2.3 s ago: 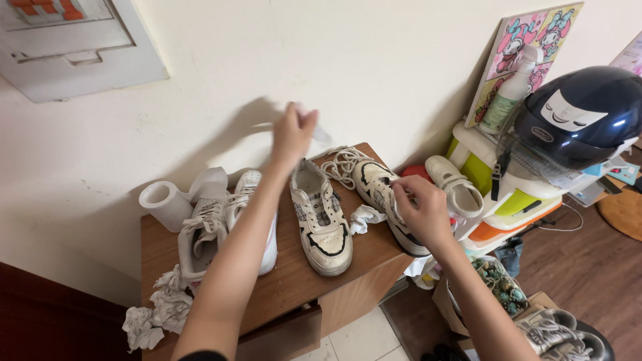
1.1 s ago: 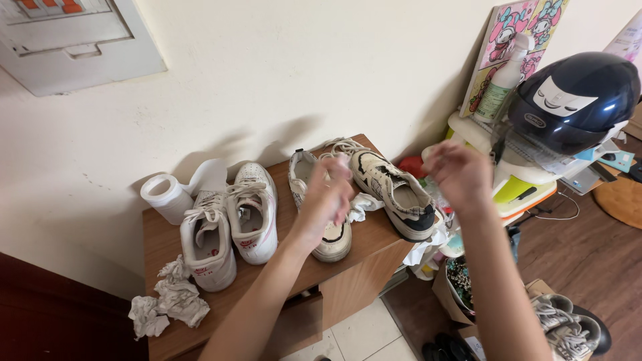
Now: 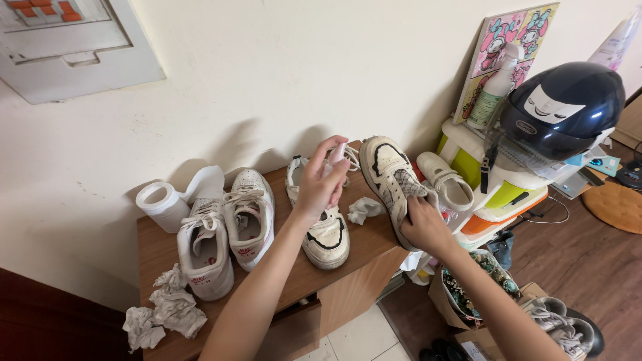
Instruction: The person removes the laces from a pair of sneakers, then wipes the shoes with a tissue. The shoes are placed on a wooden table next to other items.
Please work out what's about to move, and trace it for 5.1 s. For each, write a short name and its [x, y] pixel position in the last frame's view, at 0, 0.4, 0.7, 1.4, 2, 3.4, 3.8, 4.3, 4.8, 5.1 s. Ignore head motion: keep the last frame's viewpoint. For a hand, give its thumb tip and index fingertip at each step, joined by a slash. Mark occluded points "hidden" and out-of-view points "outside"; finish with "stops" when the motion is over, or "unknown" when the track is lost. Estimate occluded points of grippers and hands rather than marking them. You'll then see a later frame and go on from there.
small pink spray bottle: [335, 160] [359, 150] [352, 142] [346, 164] [371, 197] [367, 138] [415, 181] [444, 225] [370, 172] [377, 206]
cream and black plaid sneaker: [395, 186] [402, 188] [399, 189] [407, 188] [412, 188] [401, 206] [413, 215] [392, 194] [426, 184] [424, 175]
left hand: [348, 163]/[349, 143] [371, 152]/[373, 135] [366, 144]/[366, 127] [358, 163]/[355, 148] [381, 196]/[380, 181] [371, 145]/[372, 131] [419, 190]/[425, 175] [442, 231]/[458, 220] [389, 170]/[388, 149] [390, 206]/[388, 187]
right hand: [409, 217]/[410, 206] [409, 222]/[410, 209] [409, 226]/[411, 215] [429, 209]/[417, 187] [428, 200]/[418, 181] [372, 231]/[372, 225] [368, 233]/[368, 229] [364, 232]/[364, 216] [408, 178]/[398, 167] [416, 152]/[408, 151]

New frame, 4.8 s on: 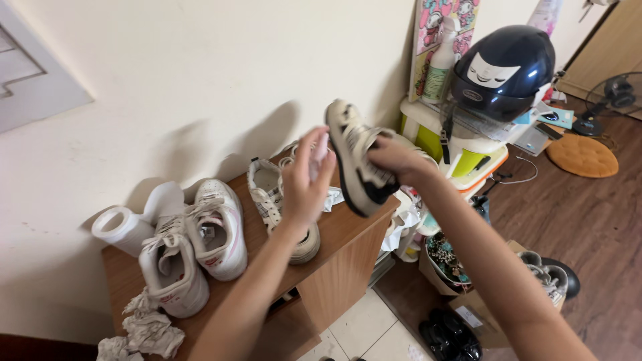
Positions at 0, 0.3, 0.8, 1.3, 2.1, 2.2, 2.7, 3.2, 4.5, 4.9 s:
small pink spray bottle: [318, 157] [329, 191] [299, 182] [283, 175] [303, 166] [303, 170] [236, 125] hidden [231, 163] [231, 163]
cream and black plaid sneaker: [358, 158] [355, 151] [358, 180] [307, 192] [307, 192] [307, 192] [307, 192] [307, 192] [361, 186] [353, 199]
crumpled white tissue: [334, 198] [334, 198] [334, 198] [334, 198] [334, 198] [334, 198] [334, 198] [334, 198] [313, 154] [302, 157]
left hand: [335, 152]/[332, 132] [342, 187]/[338, 169] [314, 181]/[306, 163] [297, 170]/[295, 156] [315, 163]/[307, 143] [307, 159]/[297, 139] [252, 125]/[241, 122] [242, 154]/[240, 151] [333, 162]/[321, 157] [312, 163]/[306, 148]
right hand: [366, 157]/[355, 149] [369, 131]/[362, 131] [337, 160]/[355, 142] [356, 204]/[349, 206] [322, 148]/[309, 152] [319, 147]/[304, 148] [326, 137]/[321, 128] [352, 179]/[343, 180] [351, 201]/[360, 199] [360, 182]/[346, 159]

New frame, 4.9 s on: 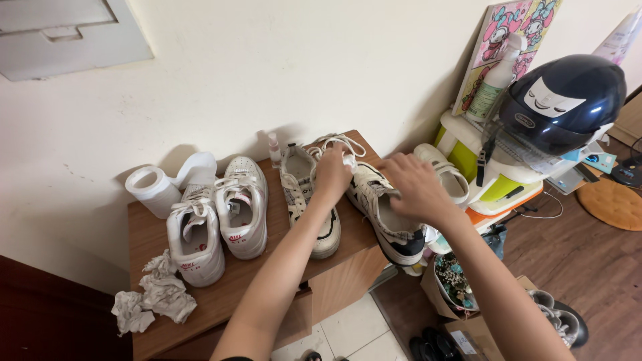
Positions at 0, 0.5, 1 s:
cream and black plaid sneaker: [385, 212] [397, 208] [409, 211]
crumpled white tissue: [348, 160] [361, 161] [374, 168]
left hand: [348, 166]/[345, 150] [360, 169]/[361, 163] [376, 177]/[374, 170]
right hand: [396, 196]/[387, 170] [396, 188]/[393, 165] [407, 190]/[405, 169]

